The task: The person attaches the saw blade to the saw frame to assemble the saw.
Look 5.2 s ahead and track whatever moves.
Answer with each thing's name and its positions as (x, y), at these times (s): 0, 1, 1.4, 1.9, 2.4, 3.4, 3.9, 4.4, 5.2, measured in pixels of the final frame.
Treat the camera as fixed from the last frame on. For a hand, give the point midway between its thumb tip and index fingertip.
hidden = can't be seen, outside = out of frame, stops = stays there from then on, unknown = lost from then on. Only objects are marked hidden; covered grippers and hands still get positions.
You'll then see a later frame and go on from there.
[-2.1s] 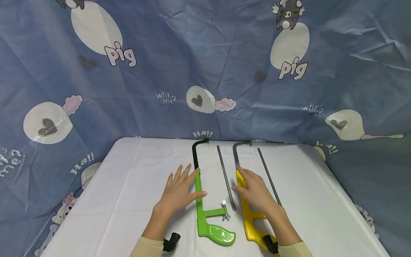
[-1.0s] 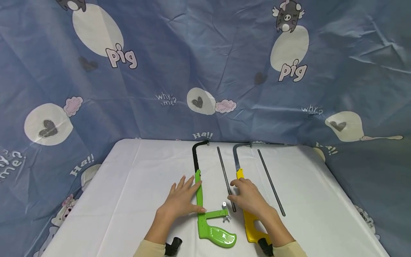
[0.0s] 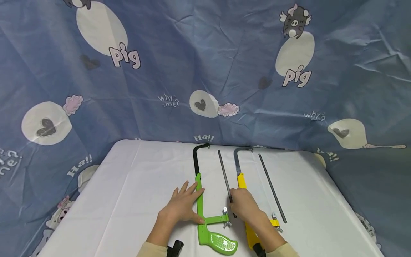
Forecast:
right hand: (227, 202) (227, 200) (227, 200) (224, 201) (227, 200) (225, 200) (225, 201) (227, 201) (229, 190)

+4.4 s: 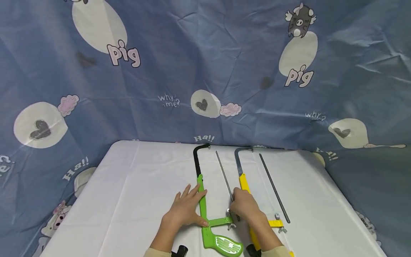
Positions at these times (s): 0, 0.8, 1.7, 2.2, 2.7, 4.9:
gray hacksaw blade: (227, 183) (229, 177) (224, 173) (223, 174) (223, 175) (220, 175)
right hand: (230, 203) (232, 191) (226, 185) (226, 187) (225, 189) (223, 195)

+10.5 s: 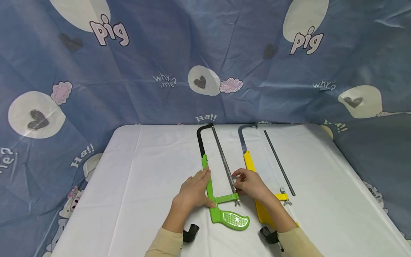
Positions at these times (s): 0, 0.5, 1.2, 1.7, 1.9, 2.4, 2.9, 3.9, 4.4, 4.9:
right hand: (229, 181) (235, 196) (236, 202) (236, 203) (234, 204) (231, 203) (233, 202) (233, 203) stops

